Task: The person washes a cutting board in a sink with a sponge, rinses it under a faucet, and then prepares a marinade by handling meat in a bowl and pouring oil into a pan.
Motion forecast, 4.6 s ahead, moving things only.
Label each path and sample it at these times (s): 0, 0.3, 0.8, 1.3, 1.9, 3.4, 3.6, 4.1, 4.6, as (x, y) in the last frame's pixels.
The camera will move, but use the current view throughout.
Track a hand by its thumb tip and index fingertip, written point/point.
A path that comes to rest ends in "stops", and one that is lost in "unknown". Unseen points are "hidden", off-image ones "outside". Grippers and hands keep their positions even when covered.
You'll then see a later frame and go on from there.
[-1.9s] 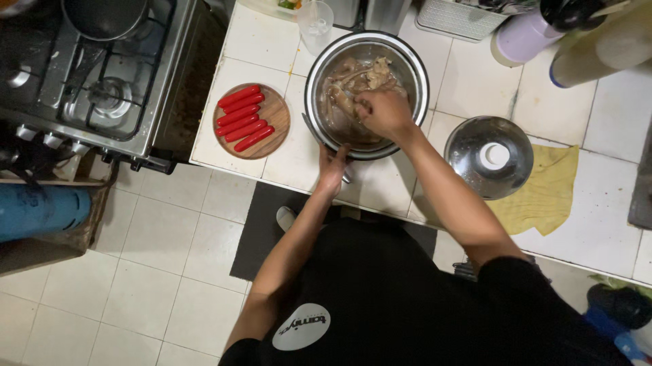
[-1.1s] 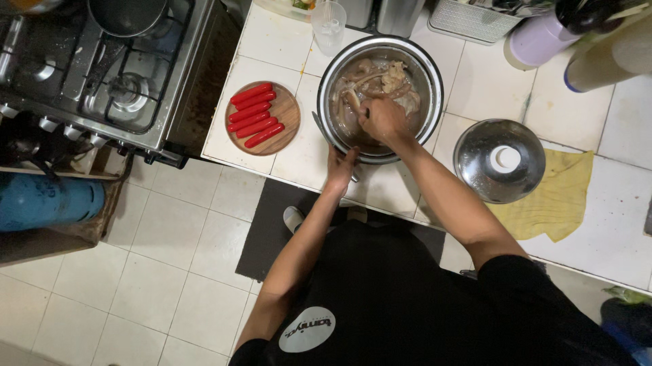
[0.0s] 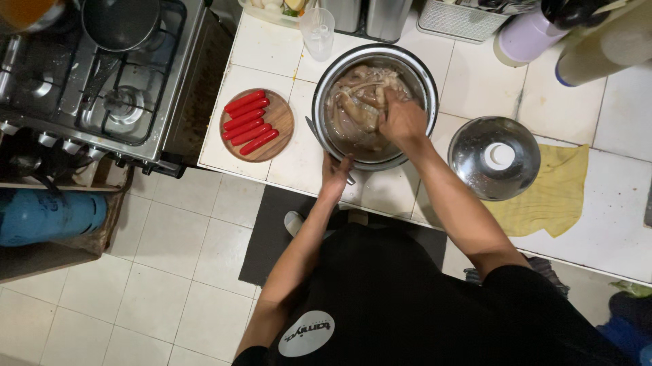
right hand: (384, 115)/(389, 88) (365, 132)/(363, 104) (353, 140)/(347, 123) (360, 138)/(354, 122) (366, 135)/(367, 112) (372, 125)/(371, 121) (372, 124)/(371, 122) (371, 126)/(372, 124) (375, 120)/(376, 120)

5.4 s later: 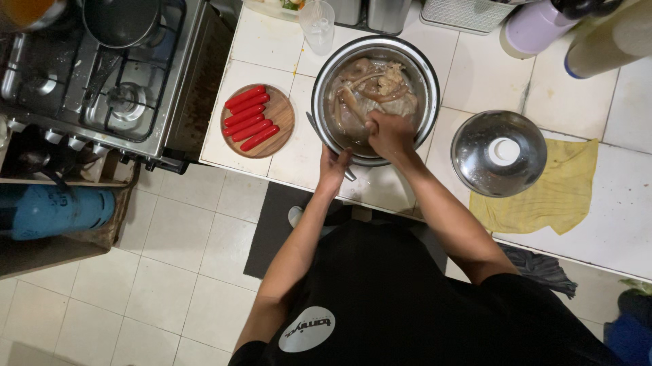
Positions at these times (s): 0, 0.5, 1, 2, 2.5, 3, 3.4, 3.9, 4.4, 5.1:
right hand: (369, 122)/(370, 122) (359, 139)/(357, 139) (364, 129)/(360, 130) (385, 118)/(384, 110) (381, 137)/(376, 112) (384, 145)/(375, 122) (376, 141)/(379, 139) (376, 143)/(380, 136) (373, 145)/(373, 132) (375, 146)/(377, 141)

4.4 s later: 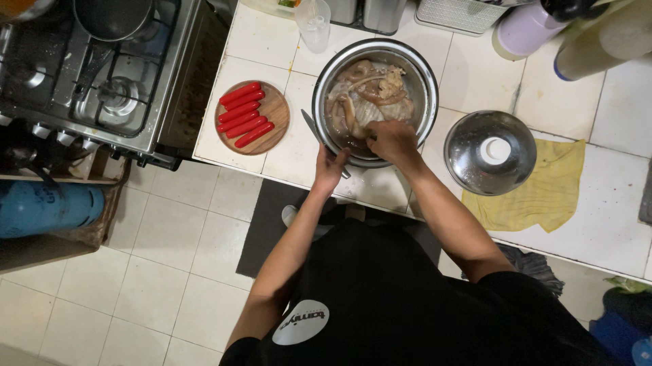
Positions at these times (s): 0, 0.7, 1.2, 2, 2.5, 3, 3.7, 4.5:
thin chicken bone: hidden hidden hidden (377, 126) (397, 137) (403, 184) (580, 240) outside
left hand: (347, 150)/(340, 135) (347, 151)/(340, 136) (349, 153)/(341, 140) (344, 147)/(339, 136) (343, 136)/(330, 129) (396, 188)/(399, 184) (567, 244)/(569, 248) outside
right hand: (368, 142)/(367, 129) (369, 144)/(372, 139) (375, 111)/(382, 97) (391, 116)/(392, 123) (408, 130)/(409, 127) (434, 189)/(433, 183) (615, 259)/(624, 255) outside

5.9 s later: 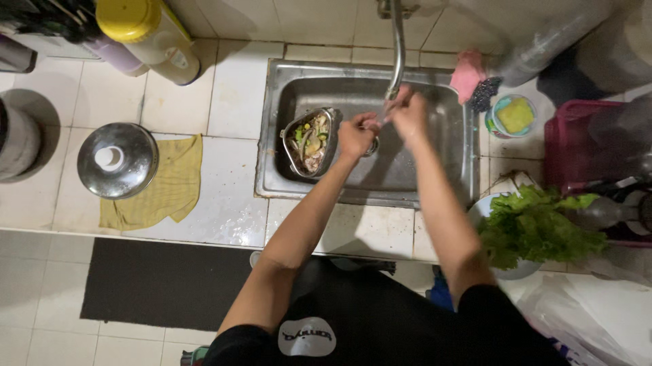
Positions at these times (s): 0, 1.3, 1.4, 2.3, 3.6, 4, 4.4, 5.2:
steel pot lid with white knob: (117, 161) (117, 161) (117, 161) (117, 161) (107, 109) (43, 122) (43, 122) hidden
left hand: (374, 124)/(373, 116) (370, 131)/(369, 122) (371, 132)/(370, 122) (219, 187)/(216, 177) (12, 220)/(21, 210) outside outside outside
right hand: (393, 110)/(394, 105) (380, 119)/(381, 124) (379, 116)/(384, 123) (375, 95)/(367, 90) (100, 109)/(104, 91) outside outside outside

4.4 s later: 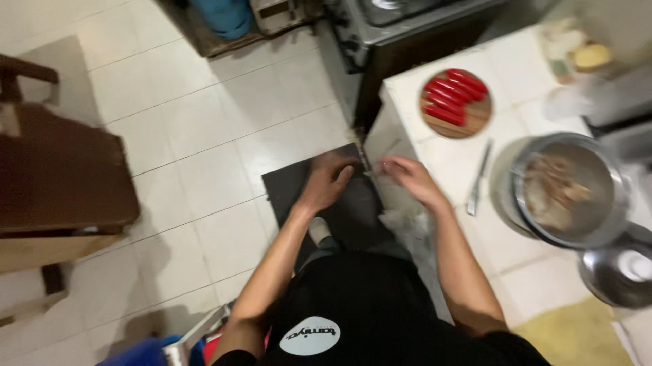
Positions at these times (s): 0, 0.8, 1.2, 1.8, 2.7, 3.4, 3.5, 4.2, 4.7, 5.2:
left hand: (353, 176)/(352, 161) outside outside outside outside outside outside outside outside outside
right hand: (385, 176)/(381, 165) (275, 6)/(276, 2) outside outside outside outside outside outside outside outside

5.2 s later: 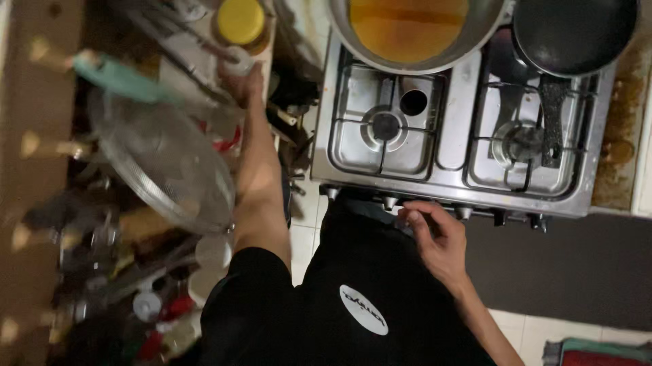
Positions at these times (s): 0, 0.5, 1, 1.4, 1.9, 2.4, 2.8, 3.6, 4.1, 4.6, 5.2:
plastic squeeze bottle of oil: (237, 65) (253, 90) (340, 243) (592, 249) outside outside outside outside outside outside outside
left hand: (258, 65)/(229, 68) (270, 88)/(238, 76) (355, 239)/(321, 225) (590, 258)/(551, 205) (602, 190)/(597, 158) (580, 192)/(558, 173) (584, 227)/(559, 213) (631, 177)/(611, 158) (616, 169)/(605, 154) (615, 175)/(603, 156) (610, 181)/(598, 161)
right hand: (412, 213)/(406, 205) (433, 225)/(426, 217) (497, 287)/(488, 275) (641, 248)/(554, 232) outside outside outside outside outside outside outside

